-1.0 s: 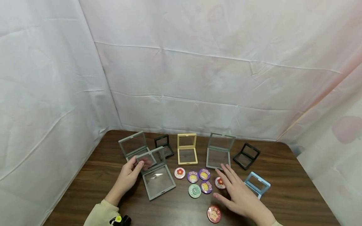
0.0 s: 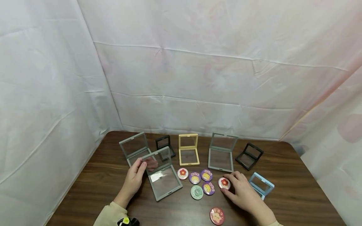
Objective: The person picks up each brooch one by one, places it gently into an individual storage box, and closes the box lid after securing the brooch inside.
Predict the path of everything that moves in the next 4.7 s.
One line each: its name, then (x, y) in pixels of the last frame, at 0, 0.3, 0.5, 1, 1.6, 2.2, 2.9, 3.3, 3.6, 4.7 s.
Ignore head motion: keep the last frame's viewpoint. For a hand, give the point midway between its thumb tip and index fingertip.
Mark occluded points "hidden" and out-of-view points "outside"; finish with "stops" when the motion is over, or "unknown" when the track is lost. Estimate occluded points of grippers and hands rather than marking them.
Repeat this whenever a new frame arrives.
white brooch with red flower: (224, 183) (224, 186) (224, 187) (217, 175) (195, 166) (174, 171) (168, 176) (167, 177) stops
right hand: (222, 184) (222, 188) (221, 188) (217, 174) (195, 165) (174, 170) (169, 172) (165, 176) (164, 177) (164, 180)

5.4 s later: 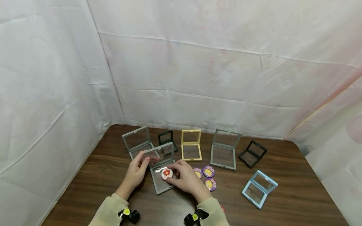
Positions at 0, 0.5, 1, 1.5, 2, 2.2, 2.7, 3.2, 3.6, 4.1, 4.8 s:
large gray hinged display box: (162, 168) (162, 168) (162, 168) (163, 169) (166, 171) (167, 173) (167, 175) (168, 174) stops
left hand: (149, 157) (149, 157) (150, 157) (150, 159) (152, 164) (155, 168) (156, 172) (159, 170) (159, 170) (159, 173) (160, 176)
right hand: (165, 175) (165, 175) (165, 175) (172, 166) (178, 153) (176, 156) (176, 162) (177, 166) (178, 171) (178, 175) (178, 174)

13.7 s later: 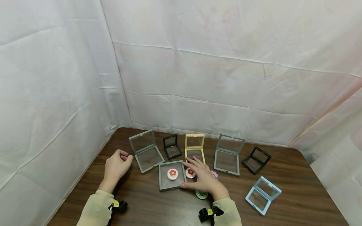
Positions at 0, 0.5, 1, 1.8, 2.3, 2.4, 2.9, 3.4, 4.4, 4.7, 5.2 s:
left hand: (126, 157) (129, 149) (130, 148) (134, 144) stops

